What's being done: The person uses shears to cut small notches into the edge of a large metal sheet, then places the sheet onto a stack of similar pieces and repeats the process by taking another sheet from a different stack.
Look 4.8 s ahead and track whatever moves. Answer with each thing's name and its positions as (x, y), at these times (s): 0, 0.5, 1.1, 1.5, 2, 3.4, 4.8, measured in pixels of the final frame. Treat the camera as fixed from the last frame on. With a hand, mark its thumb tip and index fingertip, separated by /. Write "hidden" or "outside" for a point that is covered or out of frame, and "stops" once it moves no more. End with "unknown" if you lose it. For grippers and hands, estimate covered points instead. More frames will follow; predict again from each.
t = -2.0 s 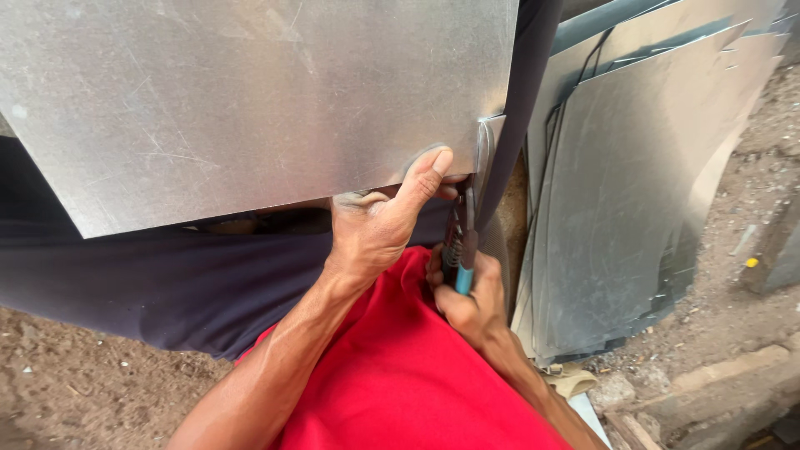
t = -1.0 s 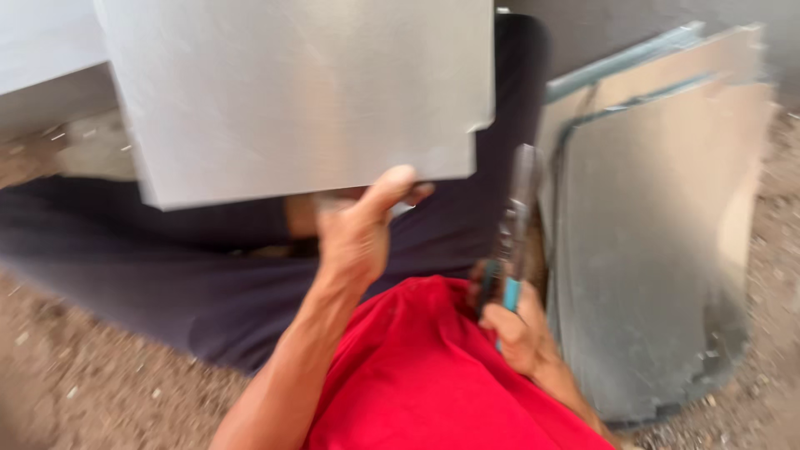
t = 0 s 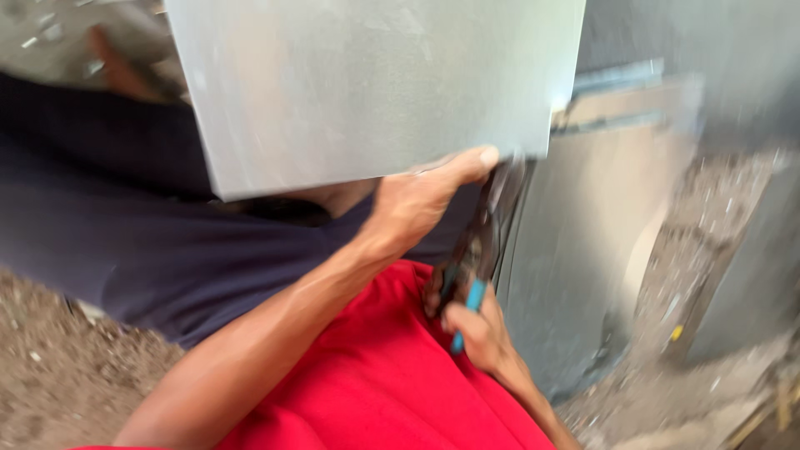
metal shears with teal handles: (479, 247) (355, 240) (369, 233) (439, 258) (445, 247) (365, 229) (429, 227)
large notched metal sheet: (375, 87) (214, 63) (213, 65) (274, 66) (269, 43) outside outside
left hand: (478, 159)/(476, 161) (209, 229)/(154, 171) (224, 239)/(211, 179) (392, 202)/(376, 210) (305, 196)/(280, 170) (235, 176)/(185, 186) (314, 55)/(302, 8)
right hand: (448, 312)/(437, 299) (402, 313)/(354, 256) (414, 292)/(406, 279) (438, 313)/(434, 304) (456, 303)/(457, 298) (395, 297)/(399, 286) (458, 293)/(453, 280)

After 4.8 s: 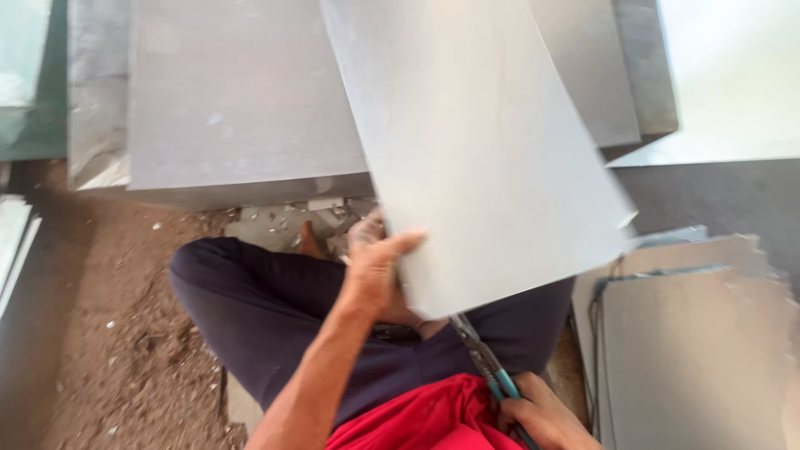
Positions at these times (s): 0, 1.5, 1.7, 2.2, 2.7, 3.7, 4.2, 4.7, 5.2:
metal shears with teal handles: (485, 363) (508, 366) (501, 361) (367, 310) (367, 289) (523, 348) (514, 349) (524, 332) (532, 335)
large notched metal sheet: (481, 144) (666, 368) stops
large notched metal sheet: (244, 94) (431, 121) (385, 146) (226, 216) (240, 207) (330, 177) (478, 201) (481, 213) (499, 221)
left hand: (427, 235)/(422, 211) (373, 171)/(341, 134) (314, 242)/(271, 210) (254, 317)/(250, 308) (263, 301)/(238, 320) (204, 210)/(215, 208) (419, 264)/(428, 258) (437, 266)/(445, 259) (428, 208)/(423, 241)
right hand: (510, 429)/(505, 417) (532, 427)/(527, 420) (531, 413)/(517, 408) (405, 344)/(378, 326) (399, 303)/(403, 300) (532, 406)/(528, 393) (529, 409)/(518, 386) (552, 388)/(537, 366) (565, 385)/(564, 382)

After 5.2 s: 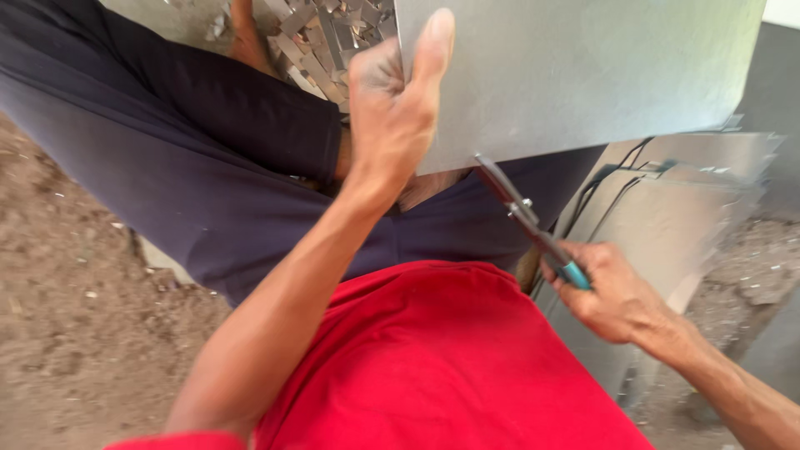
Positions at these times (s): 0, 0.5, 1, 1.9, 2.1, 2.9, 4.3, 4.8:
metal shears with teal handles: (532, 228) (575, 245) (576, 223) (482, 242) (476, 235) (480, 225) (561, 206) (516, 238)
large notched metal sheet: (575, 75) (482, 36) (487, 51) (466, 59) (451, 64) (451, 59) outside outside
left hand: (440, 30)/(420, 92) (608, 141)/(600, 134) (602, 146)/(597, 138) (409, 195)/(383, 130) (400, 196)/(374, 134) (392, 193)/(392, 137) (602, 133)/(598, 129) (581, 129)/(574, 120)
right hand: (561, 288)/(558, 282) (549, 308)/(526, 276) (550, 288)/(537, 273) (515, 323)/(467, 250) (513, 321)/(466, 244) (507, 286)/(504, 277) (524, 251)/(517, 242) (505, 277)/(499, 267)

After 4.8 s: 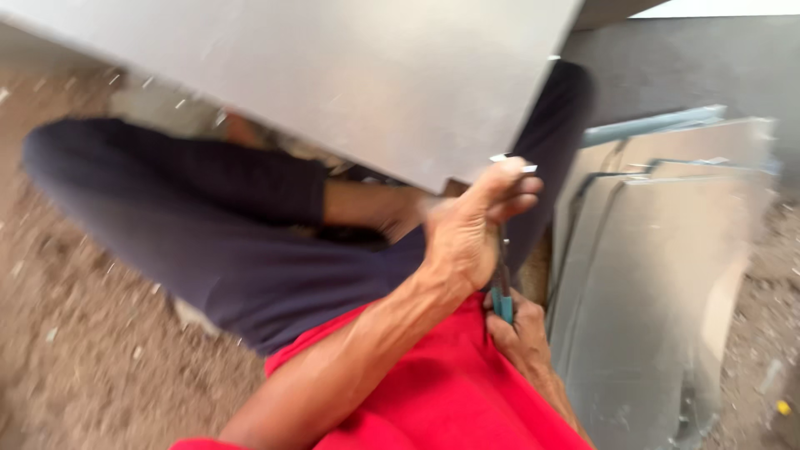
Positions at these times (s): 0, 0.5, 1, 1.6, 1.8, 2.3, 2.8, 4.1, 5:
metal shears with teal handles: (502, 275) (507, 249) (504, 257) (498, 261) (509, 258) (515, 260) (514, 262) (281, 190) (438, 200)
large notched metal sheet: (344, 69) (360, 71) (304, 51) (320, 41) (313, 22) (300, 31) (283, 20) outside (210, 44)
left hand: (508, 171)/(507, 163) (401, 164)/(366, 141) (406, 165)/(391, 140) (447, 195)/(460, 169) (437, 171)/(450, 146) (454, 184)/(459, 175) (441, 190)/(441, 164) (138, 141)/(152, 132) (304, 121)/(315, 151)
right hand: (495, 315)/(491, 306) (503, 311)/(499, 304) (507, 318)/(499, 315) (501, 317)/(497, 311) (505, 310)/(501, 303) (504, 314)/(499, 308) (505, 316)/(501, 310) (297, 254)/(285, 232) (437, 268)/(422, 244)

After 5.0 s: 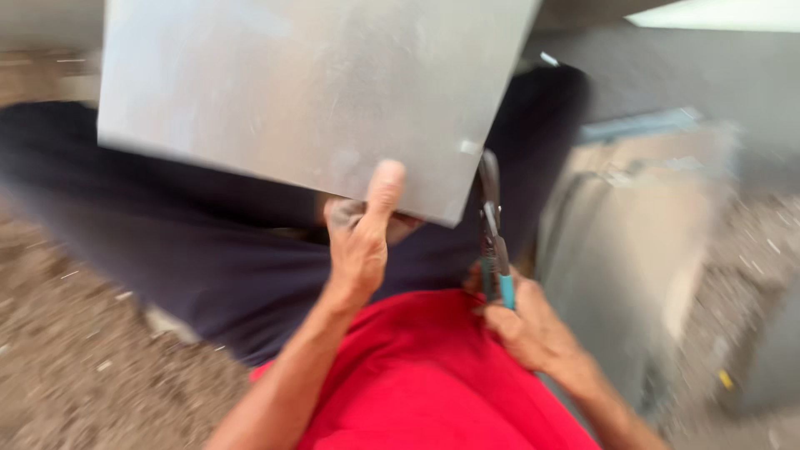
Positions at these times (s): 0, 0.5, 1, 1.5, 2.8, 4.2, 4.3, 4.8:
metal shears with teal handles: (494, 244) (534, 261) (535, 265) (535, 262) (487, 273) (407, 223) (417, 235) (428, 247)
large notched metal sheet: (312, 94) (423, 128) (413, 140) (404, 145) (330, 30) (275, 59) (282, 64) (353, 80)
left hand: (389, 172)/(391, 198) (528, 192)/(526, 182) (516, 219)/(513, 205) (512, 234)/(513, 219) (360, 212)/(370, 206) (262, 215)/(235, 167) (271, 216)/(244, 168) (357, 197)/(346, 156)
right hand: (496, 313)/(472, 283) (522, 334)/(500, 277) (517, 331)/(504, 308) (509, 320)/(498, 305) (506, 329)/(499, 327) (440, 277)/(434, 267) (464, 299)/(427, 259) (444, 334)/(417, 260)

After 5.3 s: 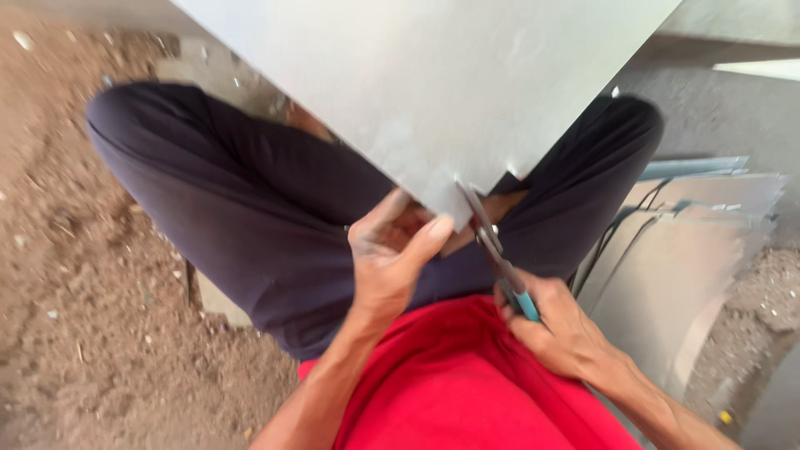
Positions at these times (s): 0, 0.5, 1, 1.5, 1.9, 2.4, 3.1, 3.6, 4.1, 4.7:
metal shears with teal handles: (500, 260) (523, 273) (532, 267) (579, 296) (573, 292) (569, 300) (524, 315) (500, 278) (507, 333) (507, 333)
large notched metal sheet: (438, 81) (442, 39) (465, 19) (548, 127) (538, 155) (527, 158) (614, 150) (620, 137) (612, 58) (625, 228)
left hand: (446, 222)/(442, 195) (446, 192)/(450, 160) (446, 184)/(457, 182) (595, 228)/(598, 229) (606, 234)/(608, 233) (601, 234)/(591, 227) (451, 229)/(450, 211) (450, 234)/(404, 224) (494, 163)/(495, 158) (596, 280)/(576, 273)
right hand: (518, 318)/(510, 308) (533, 327)/(535, 326) (538, 323)/(533, 314) (572, 369)/(545, 326) (561, 360)/(545, 340) (561, 365)/(545, 338) (546, 392)/(517, 342) (532, 353)/(524, 343) (548, 328)/(557, 281) (641, 427)/(637, 425)

